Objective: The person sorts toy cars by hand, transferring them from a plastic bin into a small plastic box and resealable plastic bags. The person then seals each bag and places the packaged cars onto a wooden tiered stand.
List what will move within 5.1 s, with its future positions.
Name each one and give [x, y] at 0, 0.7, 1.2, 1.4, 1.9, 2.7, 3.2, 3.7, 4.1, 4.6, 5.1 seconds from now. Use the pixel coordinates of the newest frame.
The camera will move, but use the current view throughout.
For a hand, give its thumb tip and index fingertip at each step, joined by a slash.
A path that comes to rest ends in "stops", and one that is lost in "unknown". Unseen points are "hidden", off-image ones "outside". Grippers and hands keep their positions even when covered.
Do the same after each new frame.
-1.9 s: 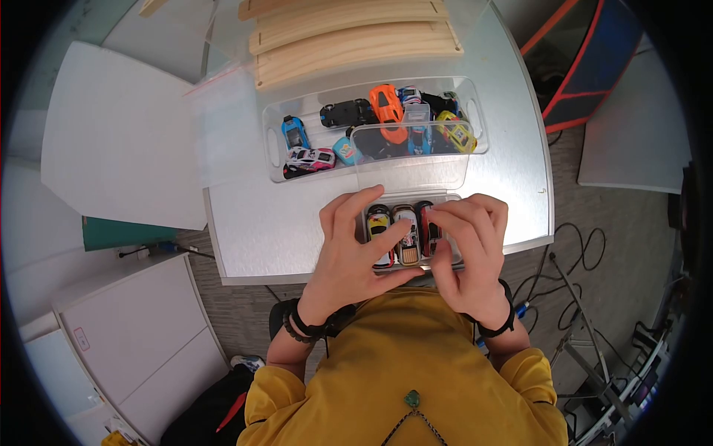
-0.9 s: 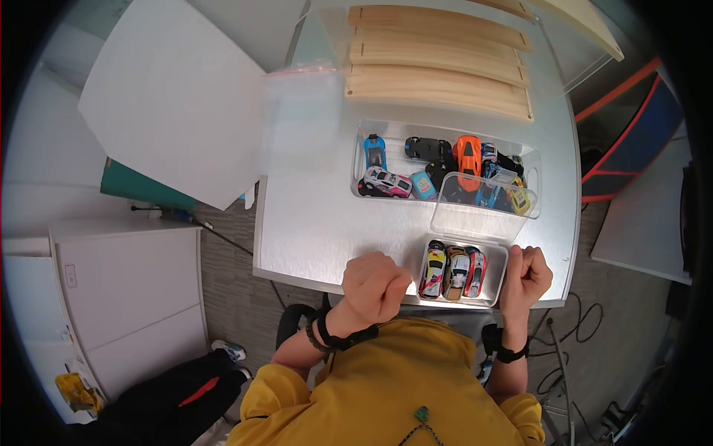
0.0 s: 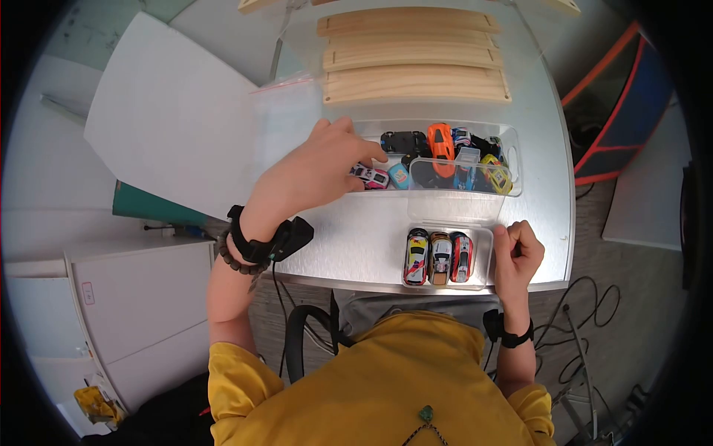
pink and white toy car: [369, 175] [456, 293] [484, 261] [489, 252] [464, 264] [464, 260] [467, 259] [462, 259] [462, 259] [454, 264] [455, 261]
left hand: [352, 185]/[373, 161] [453, 321]/[453, 257] [428, 295]/[399, 231] [425, 296]/[393, 212] [433, 300]/[420, 215] [432, 298]/[421, 219] [436, 300]/[422, 238] [428, 293]/[413, 259] [418, 283]/[420, 239] [435, 300]/[429, 237] [435, 301]/[440, 252]
right hand: [498, 224]/[511, 252] [444, 318]/[481, 280] [465, 287]/[503, 241] [479, 282]/[503, 243] [461, 295]/[471, 260] [470, 286]/[476, 253] [488, 278]/[496, 262] [477, 279]/[484, 263] [475, 279]/[481, 258] [467, 282]/[474, 264] [468, 282]/[476, 266]

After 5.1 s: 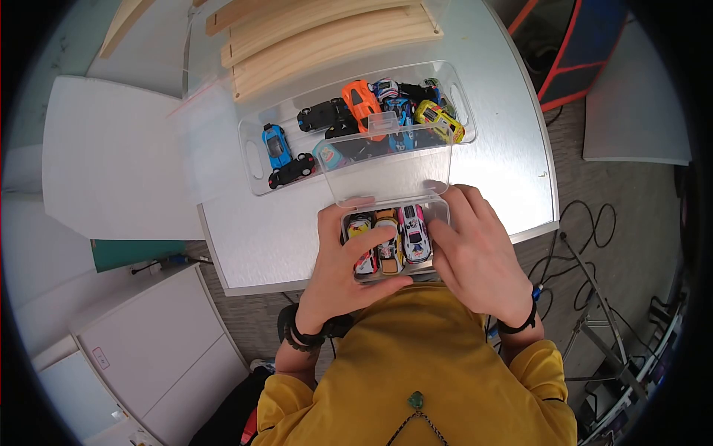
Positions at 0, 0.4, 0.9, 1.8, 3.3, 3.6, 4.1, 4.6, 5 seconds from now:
left hand: [407, 280]/[393, 229] [407, 281]/[393, 233] [406, 280]/[393, 232] [407, 280]/[382, 230] [407, 279]/[386, 216] [407, 278]/[385, 216] [406, 278]/[385, 215] [407, 279]/[384, 216] [406, 279]/[376, 216]
right hand: [437, 253]/[443, 233] [424, 256]/[443, 234] [422, 261]/[436, 210] [429, 250]/[437, 207] [421, 260]/[443, 224] [424, 261]/[438, 204] [424, 258]/[427, 210] [432, 249]/[439, 206] [428, 247]/[443, 230]

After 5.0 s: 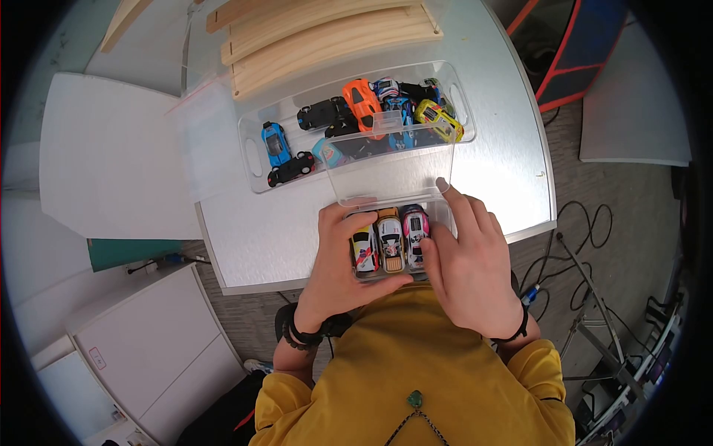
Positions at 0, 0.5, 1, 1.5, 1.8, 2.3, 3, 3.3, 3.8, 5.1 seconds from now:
small clear plastic box with hinged lid: [397, 227] [393, 227] [374, 227] [359, 237] [360, 236] [361, 237] [363, 235] [363, 236] [361, 240] [370, 252]
pink and white toy car: [416, 236] [413, 235] [397, 230] [377, 244] [378, 244] [378, 243] [380, 243] [380, 245] [382, 252] [389, 258]
orange toy car: [363, 107] [363, 107] [363, 107] [363, 107] [363, 107] [368, 101] [420, 70] [469, 62] [432, 104] [402, 94]
yellow, white and red toy car: [364, 246] [361, 246] [342, 243] [325, 239] [325, 238] [326, 236] [327, 239] [328, 241] [327, 251] hidden
left hand: [406, 277]/[376, 214] [405, 278]/[367, 219] [403, 278]/[404, 256] [381, 278]/[379, 259] [383, 279]/[380, 259] [383, 278]/[380, 259] [385, 279]/[382, 261] [386, 280]/[382, 261] [385, 281]/[384, 261] [383, 286]/[388, 268]
right hand: [428, 246]/[442, 229] [424, 245]/[437, 235] [410, 253]/[423, 238] [434, 217]/[428, 195] [396, 102]/[362, 99] [398, 106]/[366, 102] [439, 86]/[415, 58] [479, 80]/[464, 45] [451, 115]/[436, 93] [427, 107]/[406, 87]

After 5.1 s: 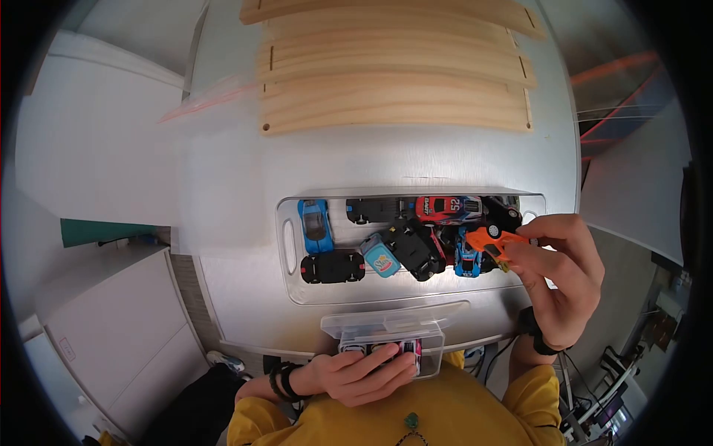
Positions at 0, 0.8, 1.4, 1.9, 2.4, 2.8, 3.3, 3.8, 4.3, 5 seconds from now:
small clear plastic box with hinged lid: [392, 343] [386, 343] [387, 342] [379, 342] [375, 340] [380, 342] [377, 343] [377, 342] [378, 342] [381, 336]
orange toy car: [498, 243] [515, 231] [520, 226] [567, 215] [486, 247] [486, 241] [485, 237] [457, 254] [481, 234] [521, 217]
red and blue number 25 toy car: [448, 207] [448, 207] [448, 207] [448, 207] [448, 207] [448, 207] [453, 214] [430, 195] stops
right hand: [513, 264]/[509, 244] [530, 258]/[531, 238] [525, 250]/[533, 233] [582, 250]/[587, 226] [517, 276]/[509, 264] [514, 279]/[513, 263] [513, 266]/[519, 254] [496, 293]/[494, 269] [512, 268]/[519, 257] [547, 248]/[550, 243]

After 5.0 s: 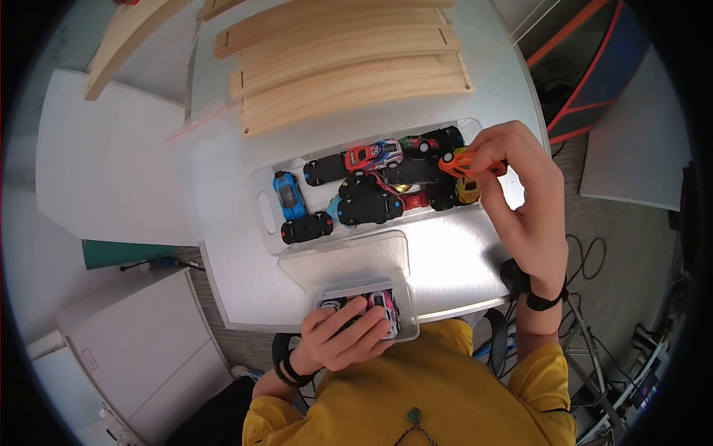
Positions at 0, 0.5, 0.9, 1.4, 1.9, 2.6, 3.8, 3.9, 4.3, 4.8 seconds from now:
orange toy car: [469, 164] [318, 191] stops
black toy car with green and yellow markings: hidden hidden hidden hidden hidden hidden hidden [411, 181] [504, 294] [428, 318]
right hand: [486, 176]/[478, 166] [476, 165]/[469, 142] [442, 183]/[422, 167] [391, 185]/[395, 170] [437, 177]/[446, 177] [412, 185]/[409, 175] [410, 188]/[401, 175] [415, 188]/[402, 173] [475, 288]/[496, 260] [409, 322]/[423, 300]

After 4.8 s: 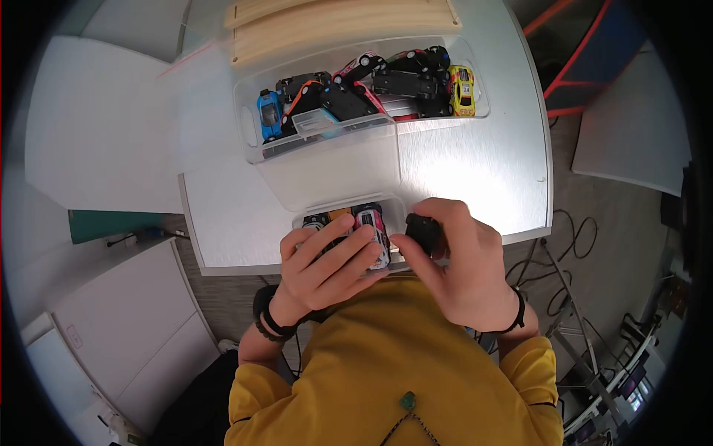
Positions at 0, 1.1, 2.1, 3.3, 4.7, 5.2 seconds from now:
orange toy car: [302, 103] [302, 103] [302, 103] [417, 186] [395, 231] [396, 233]
black toy car with green and yellow markings: [424, 234] [393, 228] [382, 229] stops
right hand: [402, 243]/[418, 208] [411, 251]/[404, 216] [357, 70]/[333, 56] [425, 210]/[425, 146] [404, 254]/[403, 198] [414, 183]/[413, 170]

